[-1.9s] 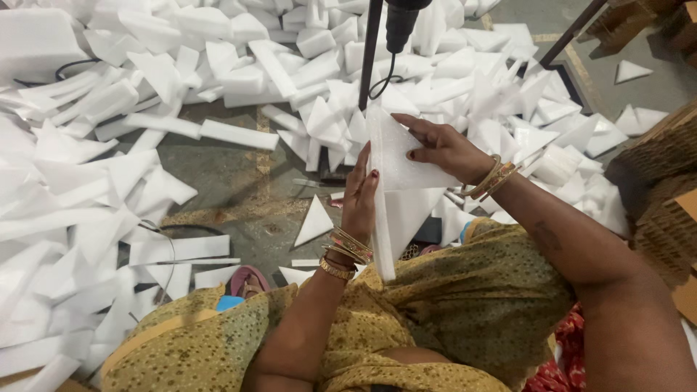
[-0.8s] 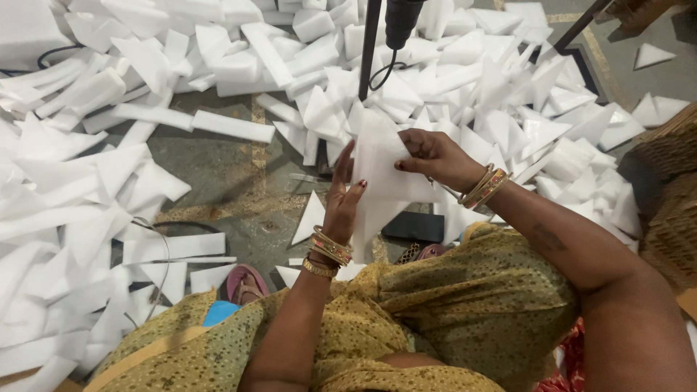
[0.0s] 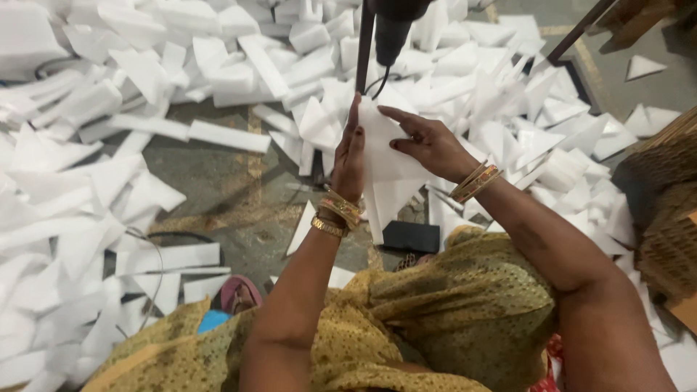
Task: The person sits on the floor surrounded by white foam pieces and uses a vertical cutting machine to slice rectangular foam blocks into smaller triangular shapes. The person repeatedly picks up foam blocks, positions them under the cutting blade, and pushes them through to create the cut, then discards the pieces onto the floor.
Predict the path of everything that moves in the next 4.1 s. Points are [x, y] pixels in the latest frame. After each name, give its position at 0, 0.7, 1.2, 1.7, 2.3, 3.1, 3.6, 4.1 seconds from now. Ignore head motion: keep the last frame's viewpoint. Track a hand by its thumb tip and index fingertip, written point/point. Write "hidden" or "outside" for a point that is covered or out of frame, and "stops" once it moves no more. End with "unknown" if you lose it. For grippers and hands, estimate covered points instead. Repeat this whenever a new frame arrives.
white foam strip with attached triangles: [387, 169] [366, 213] hidden hidden hidden hidden hidden hidden
long white foam strip: [230, 136] [230, 136] [230, 136] [230, 136] [203, 83] [275, 156] [341, 166] [377, 180]
white foam triangle: hidden hidden hidden hidden hidden [416, 150] [437, 163] [404, 145]
left hand: [359, 129]/[356, 99] [334, 203]/[340, 184] [122, 206]/[139, 193] [272, 165]/[263, 167] [279, 161]/[273, 159] [316, 219]/[285, 215] [348, 198]/[342, 189] [374, 200]/[364, 163]
right hand: [394, 148]/[382, 108] [396, 192]/[380, 168] [405, 194]/[391, 180] [428, 193]/[426, 182] [439, 179]/[434, 160] [413, 192]/[412, 172] [440, 163]/[425, 143] [395, 138]/[397, 113]

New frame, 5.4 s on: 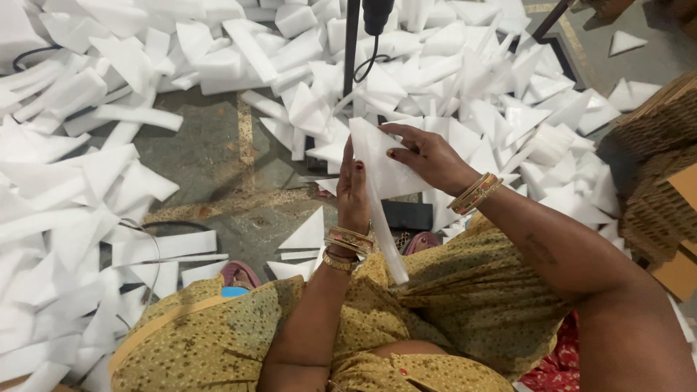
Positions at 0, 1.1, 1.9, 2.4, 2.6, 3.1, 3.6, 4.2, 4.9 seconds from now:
long white foam strip: [374, 201] [377, 166] [367, 193] [281, 186] [269, 174] [270, 177] [310, 172] [350, 178] [357, 187]
white foam triangle: [392, 169] [401, 135] [386, 163] [318, 183] [310, 176] [312, 177] [342, 188] [377, 209] [383, 210]
white foam triangle: [307, 232] [307, 232] [307, 232] [307, 232] [307, 232] [343, 242] [386, 144] [393, 151] [396, 152]
left hand: [359, 162]/[351, 138] [357, 117]/[367, 99] [346, 163]/[337, 137] [271, 173]/[262, 159] [266, 168]/[241, 155] [266, 163]/[246, 147] [307, 158]/[294, 141] [345, 166]/[338, 139] [357, 172]/[348, 139]
right hand: [390, 154]/[382, 127] [399, 108]/[389, 91] [389, 157]/[378, 130] [378, 169]/[375, 156] [361, 195]/[357, 190] [340, 225]/[344, 226] [413, 148]/[407, 137] [403, 168]/[395, 132] [396, 159]/[386, 122]

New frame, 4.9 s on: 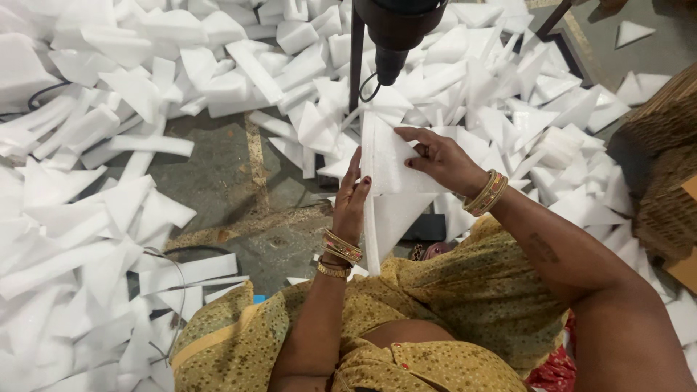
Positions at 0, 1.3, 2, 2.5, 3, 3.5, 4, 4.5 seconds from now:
white foam triangle: [396, 163] [442, 192] hidden hidden hidden hidden hidden hidden
wide white foam strip: [389, 176] [389, 176] [389, 176] [384, 173] [376, 181] [395, 185] [379, 199] [381, 182]
white foam triangle: [364, 203] [364, 203] [364, 203] [364, 203] [358, 189] [383, 206] [376, 216] [384, 199]
white foam triangle: hidden hidden [346, 170] [346, 170] [351, 172] [346, 153] [328, 160] [305, 165]
left hand: [369, 179]/[359, 148] [373, 183]/[362, 159] [274, 185]/[280, 183] [333, 205]/[333, 202] [343, 201]/[340, 198] [348, 184]/[348, 172] [352, 177]/[349, 170] [334, 180]/[335, 174]
right hand: [407, 165]/[395, 130] [404, 164]/[391, 140] [447, 153]/[447, 145] [395, 208]/[389, 168] [404, 201]/[399, 186] [406, 208]/[400, 188] [400, 213]/[403, 202] [410, 198]/[404, 182]

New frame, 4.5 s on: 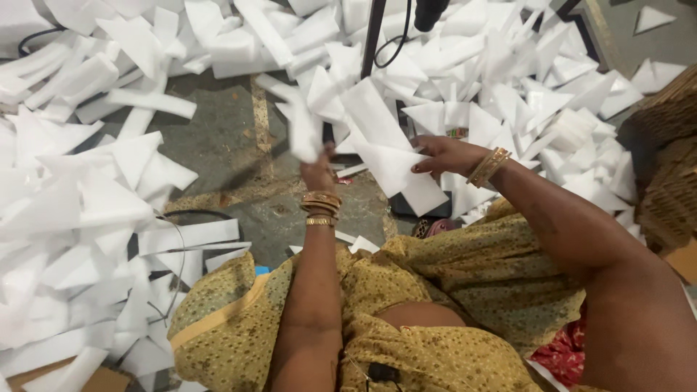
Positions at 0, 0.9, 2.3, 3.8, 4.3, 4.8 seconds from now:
wide white foam strip: [392, 147] [362, 147] [377, 174] [379, 167] [389, 144] [386, 189]
white foam triangle: [390, 168] [372, 181] [419, 149] [410, 131] [422, 110] [410, 150]
white foam triangle: [304, 131] [382, 218] hidden hidden [379, 181] [362, 192]
left hand: [332, 150]/[333, 143] [342, 156]/[367, 134] [374, 166]/[363, 129] [377, 157]/[369, 120] [393, 135]/[374, 97] [394, 186]/[368, 134]
right hand: [413, 170]/[407, 154] [393, 182]/[397, 177] [423, 142]/[413, 127] [409, 117]/[397, 90] [420, 97]/[409, 69] [406, 139]/[393, 113]

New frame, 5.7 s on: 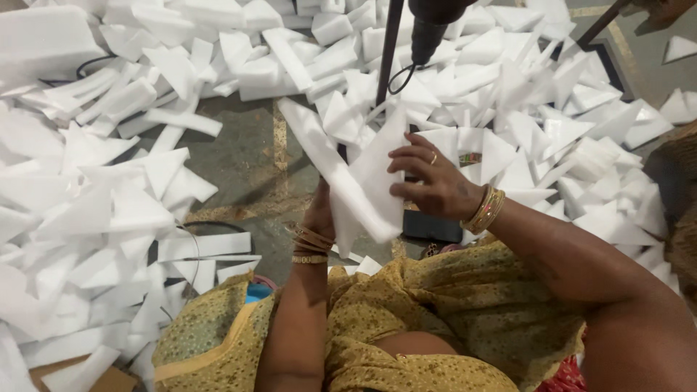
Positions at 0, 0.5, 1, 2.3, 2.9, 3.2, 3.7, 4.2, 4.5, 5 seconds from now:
wide white foam strip: [338, 172] [320, 174] [347, 176] [374, 191] [371, 193] [379, 175] [388, 166] [381, 192] [344, 186] hidden
white foam triangle: [381, 169] [369, 169] [393, 167] [403, 216] [401, 217] [408, 201] [418, 189] [411, 205] [373, 210] hidden
white foam triangle: [343, 223] [359, 228] [375, 232] [401, 161] [401, 163] [409, 142] [421, 131] [408, 153] [373, 155] hidden
left hand: [324, 180]/[351, 170] [322, 182]/[334, 159] [347, 180]/[359, 159] [374, 183]/[363, 153] [373, 185]/[364, 151] [378, 160]/[368, 130] [389, 149]/[375, 117] [390, 182]/[370, 145] [337, 165]/[326, 146] [193, 190]/[200, 184]
right hand: [398, 190]/[397, 190] [389, 187]/[380, 185] [377, 186]/[365, 195] [416, 167]/[410, 133] [414, 166]/[405, 132] [420, 138]/[409, 113] [430, 121]/[435, 107] [416, 153]/[400, 120] [418, 144]/[410, 123] [437, 171]/[432, 153]

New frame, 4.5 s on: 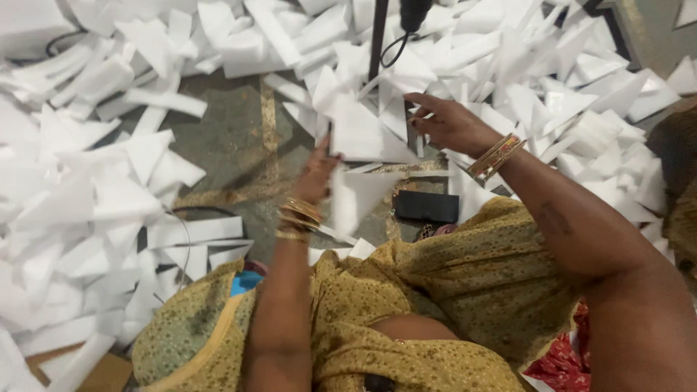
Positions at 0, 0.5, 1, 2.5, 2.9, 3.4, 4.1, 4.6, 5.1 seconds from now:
flat white foam strip: [195, 231] [195, 231] [195, 231] [195, 231] [181, 248] [215, 208] [268, 151] [256, 182] [297, 152]
bunch of white foam scraps: hidden hidden hidden [208, 295] [210, 287] [289, 229] [351, 220] stops
bunch of white foam triangles: hidden hidden hidden hidden hidden [191, 274] [189, 270] [221, 264] [311, 198]
left hand: [331, 147]/[320, 127] [183, 174]/[190, 168] [265, 147]/[263, 149] [169, 335]/[154, 379] [199, 306]/[186, 334] [302, 224]/[312, 232] [181, 261]/[152, 276] [206, 250]/[179, 255] [271, 230]/[263, 232]
right hand: [414, 124]/[406, 102] [434, 153]/[429, 134] [435, 162]/[431, 147] [243, 237]/[237, 219] [239, 258]/[242, 250] [289, 213]/[288, 207] [333, 164]/[333, 146] [311, 190]/[310, 172] [348, 174]/[349, 156]

